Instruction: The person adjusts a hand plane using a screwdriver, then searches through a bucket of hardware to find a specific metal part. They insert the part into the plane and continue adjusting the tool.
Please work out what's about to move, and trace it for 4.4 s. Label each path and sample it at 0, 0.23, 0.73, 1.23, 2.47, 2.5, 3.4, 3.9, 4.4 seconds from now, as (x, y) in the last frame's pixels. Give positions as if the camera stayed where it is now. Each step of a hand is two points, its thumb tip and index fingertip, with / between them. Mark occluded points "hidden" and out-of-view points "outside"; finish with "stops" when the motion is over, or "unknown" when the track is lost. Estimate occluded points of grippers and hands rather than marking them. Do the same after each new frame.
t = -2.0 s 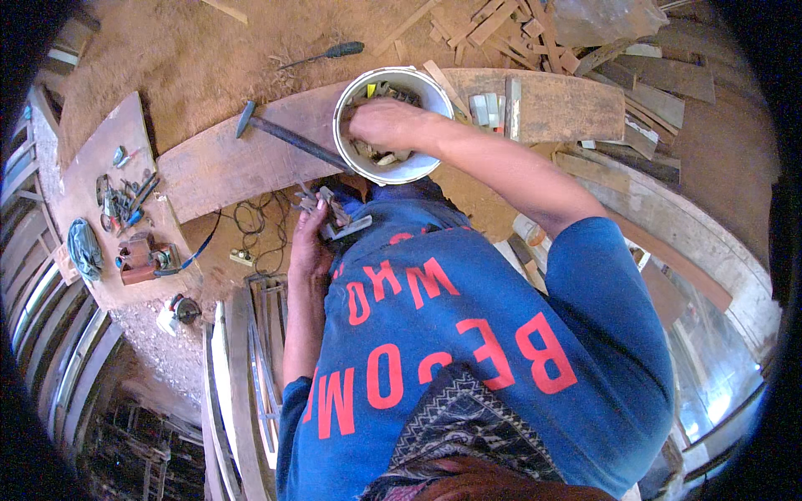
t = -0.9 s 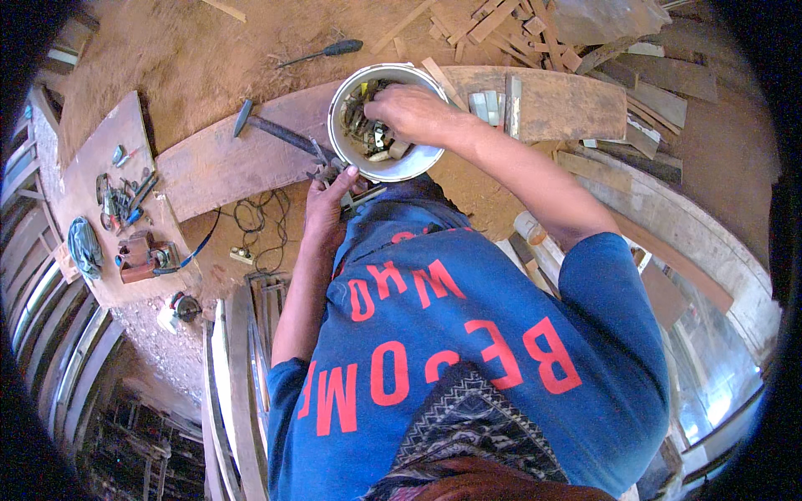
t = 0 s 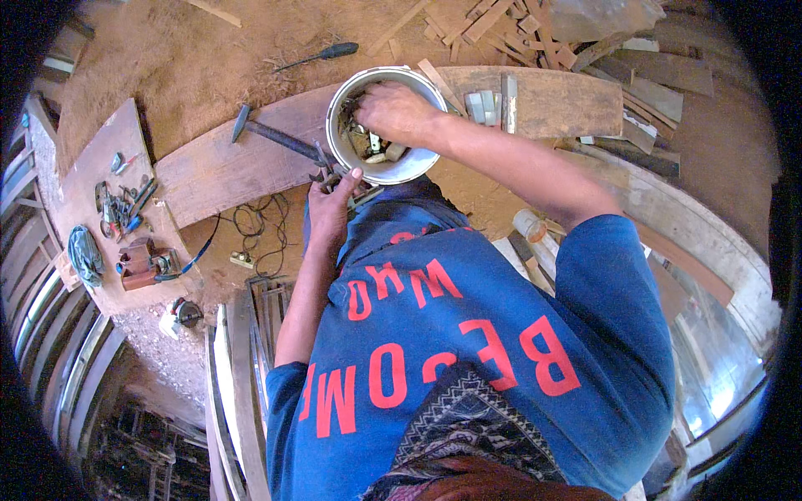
right hand: (373, 123)/(370, 117) (382, 118)/(380, 113) (398, 133)/(400, 130) (398, 131)/(400, 130) (392, 130)/(390, 126) (394, 134)/(392, 129) (383, 132)/(382, 126) (386, 121)/(386, 121) (398, 130)/(399, 122)

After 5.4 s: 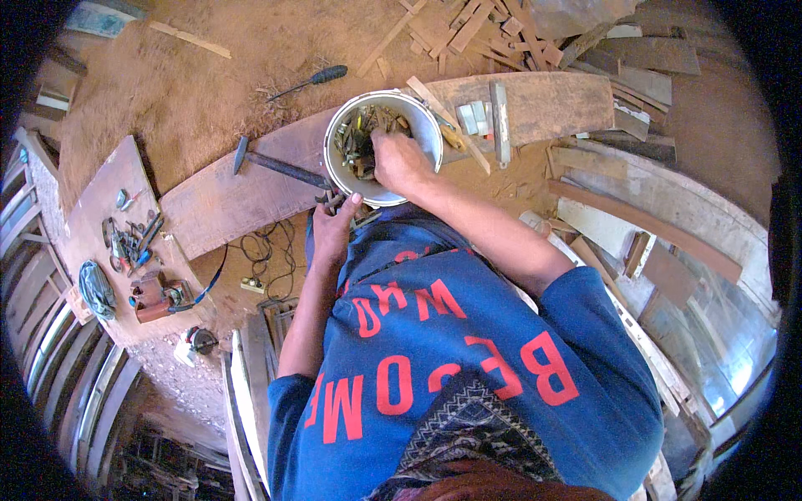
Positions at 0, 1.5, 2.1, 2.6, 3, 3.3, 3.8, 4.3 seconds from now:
right hand: (383, 157)/(383, 149) (386, 149)/(387, 148) (399, 158)/(401, 153) (376, 182)/(381, 179) (388, 160)/(390, 160) (368, 187)/(373, 178) (392, 167)/(393, 164) (415, 140)/(413, 135)

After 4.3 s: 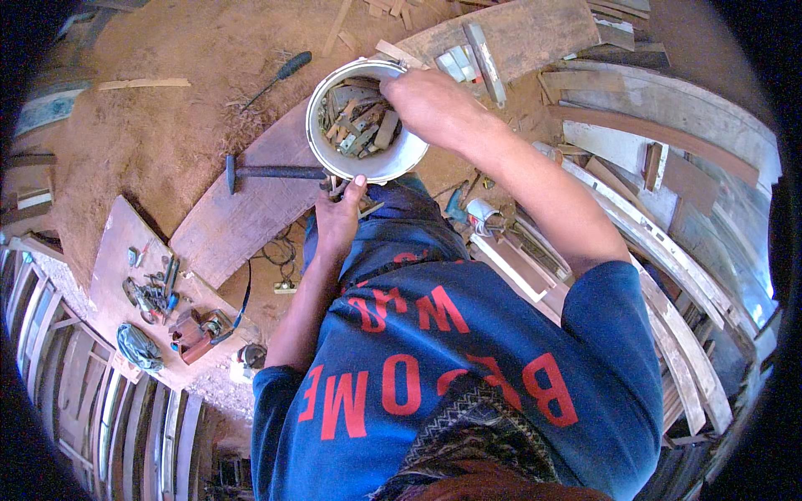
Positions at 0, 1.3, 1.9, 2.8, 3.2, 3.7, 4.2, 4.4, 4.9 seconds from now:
right hand: (403, 105)/(399, 101) (383, 109)/(378, 108) (405, 115)/(401, 110) (366, 116)/(370, 115) (379, 119)/(379, 118) (380, 115)/(377, 114) (372, 111)/(365, 108) (373, 93)/(369, 90) (377, 119)/(378, 120)

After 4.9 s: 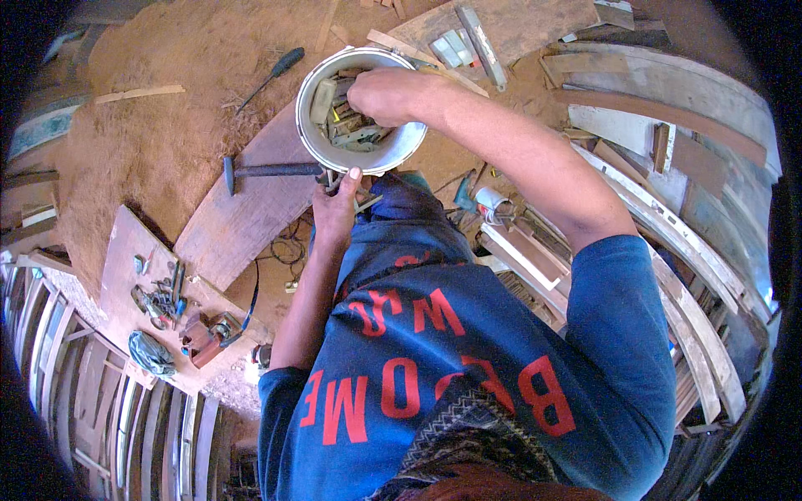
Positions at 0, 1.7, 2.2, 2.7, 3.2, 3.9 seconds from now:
right hand: (372, 109)/(373, 110) (374, 105)/(373, 103) (380, 104)/(379, 104) (381, 113)/(384, 111) (400, 87)/(403, 86) (388, 95)/(386, 91)

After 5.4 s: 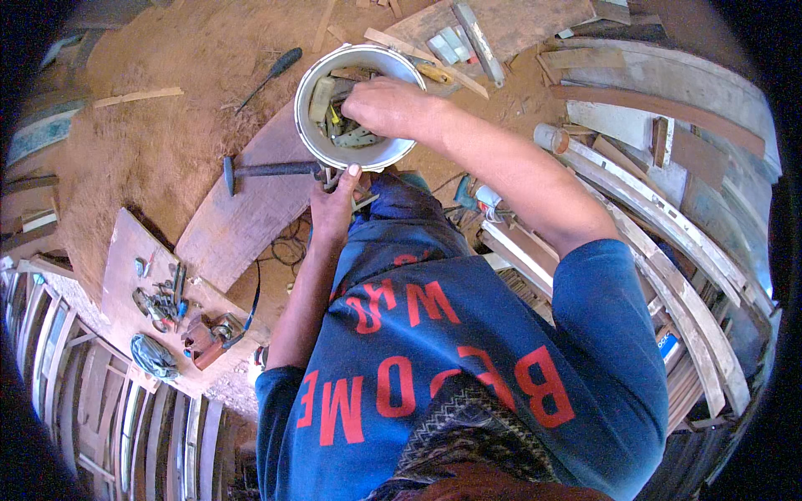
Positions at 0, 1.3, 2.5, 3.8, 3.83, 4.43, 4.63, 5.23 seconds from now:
right hand: (361, 116)/(362, 115) (375, 111)/(376, 109) (367, 118)/(371, 117) (359, 102)/(357, 103) (359, 103)/(357, 103) (365, 107)/(362, 107) (353, 104)/(352, 105) (343, 102)/(344, 101)

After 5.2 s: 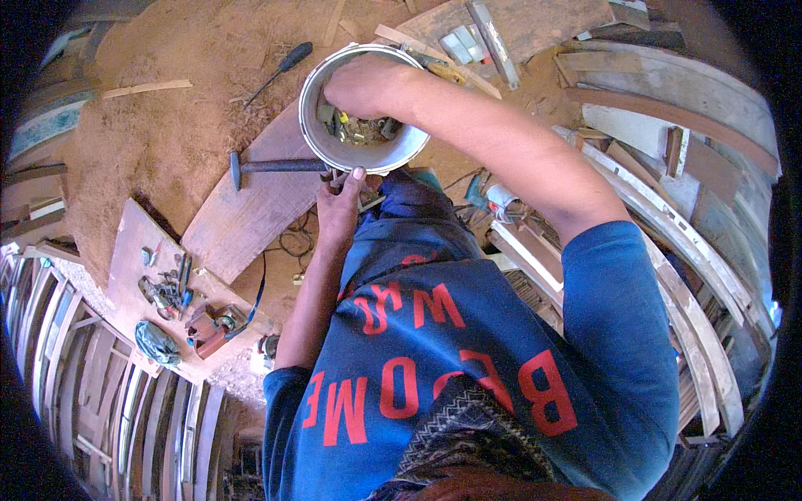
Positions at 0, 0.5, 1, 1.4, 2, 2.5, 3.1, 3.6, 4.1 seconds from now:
right hand: (352, 100)/(353, 99) (348, 106)/(347, 105) (358, 102)/(357, 101) (363, 104)/(365, 103) (373, 107)/(365, 108) (369, 115)/(372, 112) (377, 114)/(380, 112) (347, 108)/(343, 102) (347, 106)/(344, 102)

